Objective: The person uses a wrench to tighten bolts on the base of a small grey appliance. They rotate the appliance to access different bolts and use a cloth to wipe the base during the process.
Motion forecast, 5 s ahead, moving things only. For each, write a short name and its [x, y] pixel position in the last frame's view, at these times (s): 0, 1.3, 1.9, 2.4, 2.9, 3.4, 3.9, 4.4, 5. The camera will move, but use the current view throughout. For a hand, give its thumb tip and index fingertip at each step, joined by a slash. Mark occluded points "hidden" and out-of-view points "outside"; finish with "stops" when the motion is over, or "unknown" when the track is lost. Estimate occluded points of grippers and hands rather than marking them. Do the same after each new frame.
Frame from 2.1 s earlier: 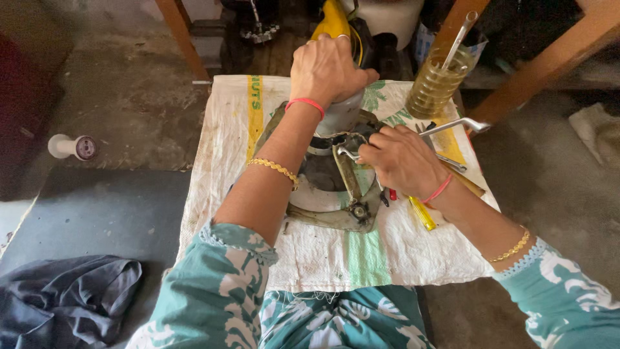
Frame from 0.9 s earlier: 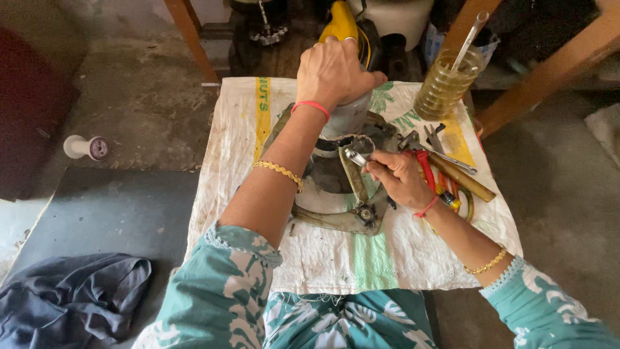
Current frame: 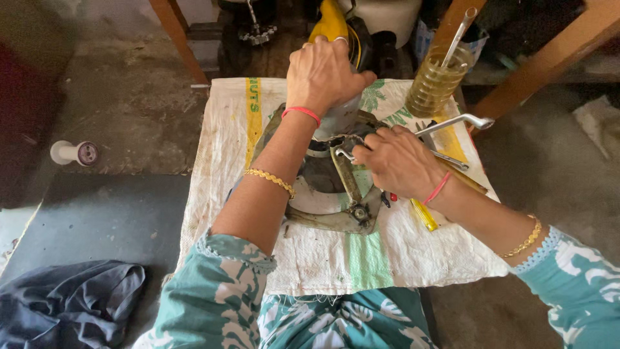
silver offset ring wrench: [415, 135] [406, 152] [393, 159] [380, 175] [393, 165] [372, 176] [385, 167] [382, 165] [386, 159]
small dark blue-grey cloth: hidden hidden hidden hidden hidden [272, 219] [270, 192] [224, 170] [262, 110]
left hand: [374, 76]/[337, 58] [372, 74]/[336, 56] [372, 76]/[335, 58] [374, 77]/[337, 58] [377, 75]/[341, 61] [355, 30]/[329, 31] [294, 210]/[268, 155] [192, 163]/[188, 157] [266, 122]/[235, 98]
right hand: [375, 164]/[368, 160] [371, 167]/[367, 161] [361, 159]/[361, 160] [355, 164]/[358, 173] [358, 161]/[371, 164] [367, 170]/[371, 165] [383, 164]/[386, 165] [382, 166]/[385, 168] [385, 160]/[387, 164]

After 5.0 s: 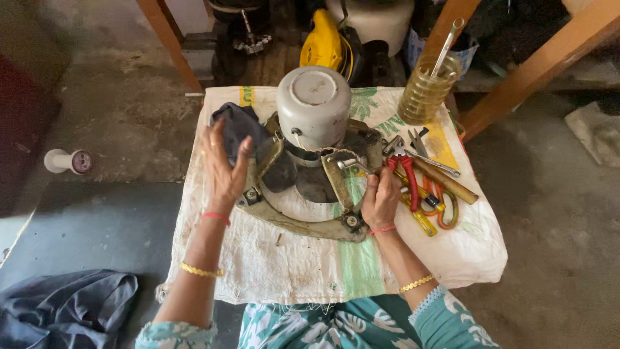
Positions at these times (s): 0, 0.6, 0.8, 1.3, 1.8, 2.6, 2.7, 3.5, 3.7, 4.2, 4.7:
silver offset ring wrench: [371, 174] [375, 185] [394, 171] [409, 149] [409, 149] [409, 149] [415, 148] [420, 165] [420, 163] [388, 149] [377, 45]
small dark blue-grey cloth: [240, 134] [221, 142] stops
left hand: [252, 139]/[221, 116] [243, 156]/[244, 168] [249, 159]/[250, 180] [242, 155]/[249, 182] [237, 166]/[248, 191] [252, 171]/[251, 176] [255, 168]/[249, 160] [260, 163]/[254, 168] [260, 163]/[253, 175] [259, 162]/[251, 172] [263, 167]/[254, 172]
right hand: [371, 174]/[373, 177] [381, 174]/[380, 175] [396, 160]/[394, 165] [374, 161]/[398, 150] [323, 193]/[343, 205] [368, 167]/[377, 163] [396, 140]/[407, 141] [421, 143]/[433, 130] [415, 140]/[419, 134] [365, 145]/[368, 140] [341, 32]/[340, 26]

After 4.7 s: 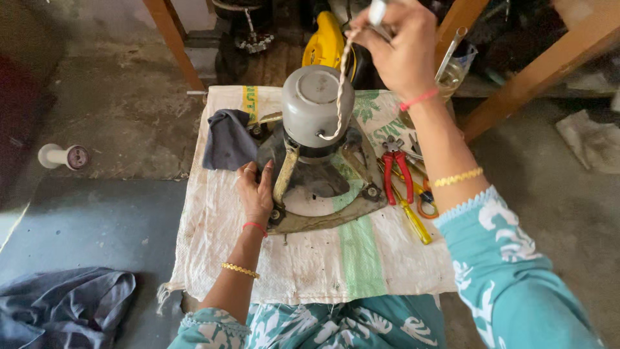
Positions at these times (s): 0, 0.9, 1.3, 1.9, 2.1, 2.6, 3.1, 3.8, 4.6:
silver offset ring wrench: [399, 47] [366, 82] [404, 141] [400, 140] [403, 128] [408, 122] [400, 101] [386, 143] [396, 99]
right hand: [359, 32]/[359, 27] [344, 85]/[342, 88] [374, 140]/[375, 138] [361, 150]/[361, 142] [365, 150]/[366, 145] [369, 152]/[369, 148] [375, 150]/[368, 147] [365, 154]/[366, 150] [369, 148]/[363, 143]

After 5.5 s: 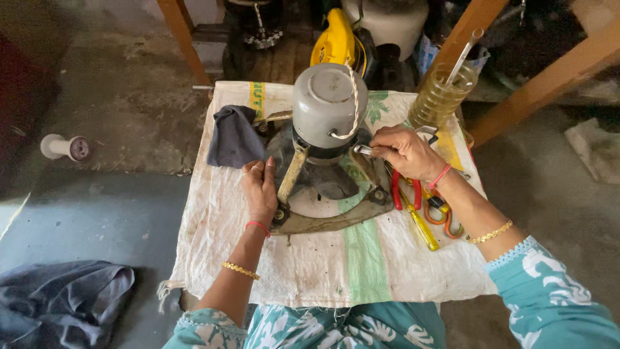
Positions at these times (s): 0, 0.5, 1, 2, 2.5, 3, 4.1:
silver offset ring wrench: [397, 142] [394, 159] [393, 160] [421, 109] [406, 134] [396, 150] [395, 160]
right hand: [371, 153]/[373, 151] [370, 153]/[374, 154] [366, 156]/[372, 160] [378, 155]/[380, 154] [366, 158]/[375, 156] [367, 157]/[371, 163] [369, 158]/[377, 167]

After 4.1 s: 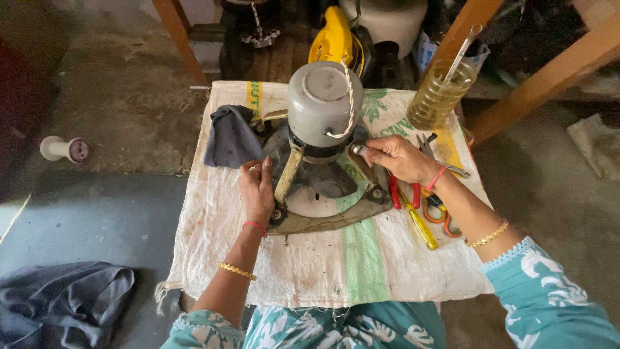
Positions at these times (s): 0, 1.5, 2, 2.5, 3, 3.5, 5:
silver offset ring wrench: [392, 157] [390, 150] [391, 142] [389, 152] [388, 155] [397, 166] [411, 118]
right hand: [366, 156]/[374, 164] [361, 152]/[367, 161] [363, 152]/[372, 158] [361, 149]/[376, 158] [365, 151]/[366, 155] [372, 157]/[379, 158] [364, 154]/[376, 154]

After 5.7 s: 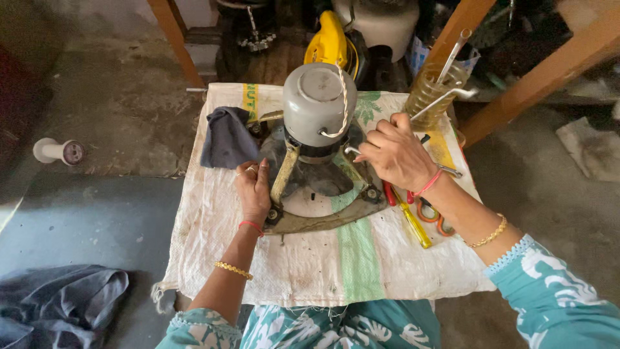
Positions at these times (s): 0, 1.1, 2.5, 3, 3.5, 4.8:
silver offset ring wrench: [410, 119] [425, 120] [407, 118] [410, 163] [420, 118] [395, 140]
right hand: [359, 158]/[369, 156] [367, 159]/[381, 156] [359, 155]/[373, 154] [370, 156]/[377, 165] [361, 161]/[373, 155] [356, 151]/[370, 156]

